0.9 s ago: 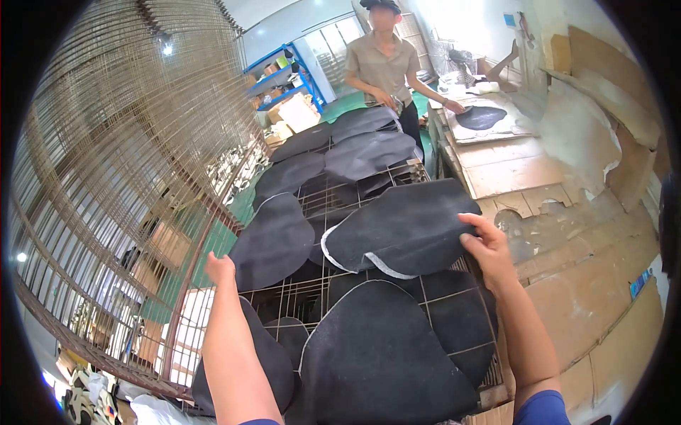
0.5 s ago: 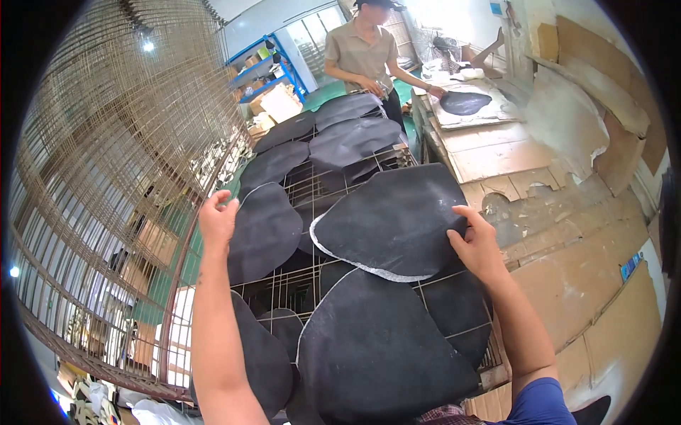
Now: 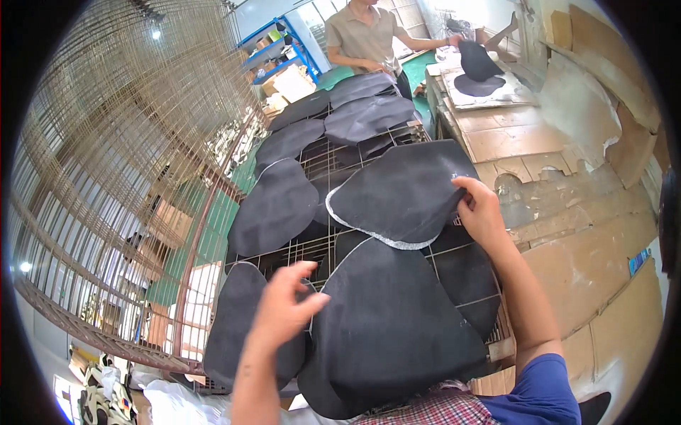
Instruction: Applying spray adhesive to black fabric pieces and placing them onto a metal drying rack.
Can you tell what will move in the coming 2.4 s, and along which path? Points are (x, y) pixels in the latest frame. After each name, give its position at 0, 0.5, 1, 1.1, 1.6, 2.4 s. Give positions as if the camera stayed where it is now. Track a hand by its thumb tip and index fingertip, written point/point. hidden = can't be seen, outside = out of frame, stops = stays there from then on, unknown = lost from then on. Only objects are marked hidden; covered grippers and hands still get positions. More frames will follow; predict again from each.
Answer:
black fabric piece with white edge: (402, 194) (396, 184) (421, 195) stops
hinged metal wire rack shelf: (154, 159) (154, 159) (104, 147) (104, 147) (137, 151) (161, 258)
left hand: (311, 298)/(305, 268) (252, 297)/(241, 277) (59, 298)/(41, 304) (60, 301)/(40, 306) (66, 314)/(59, 308) (84, 341)/(80, 315)
right hand: (463, 200)/(456, 185) (475, 212)/(467, 197) (489, 226)/(484, 194) (489, 241)/(483, 216) (563, 301)/(568, 291) outside

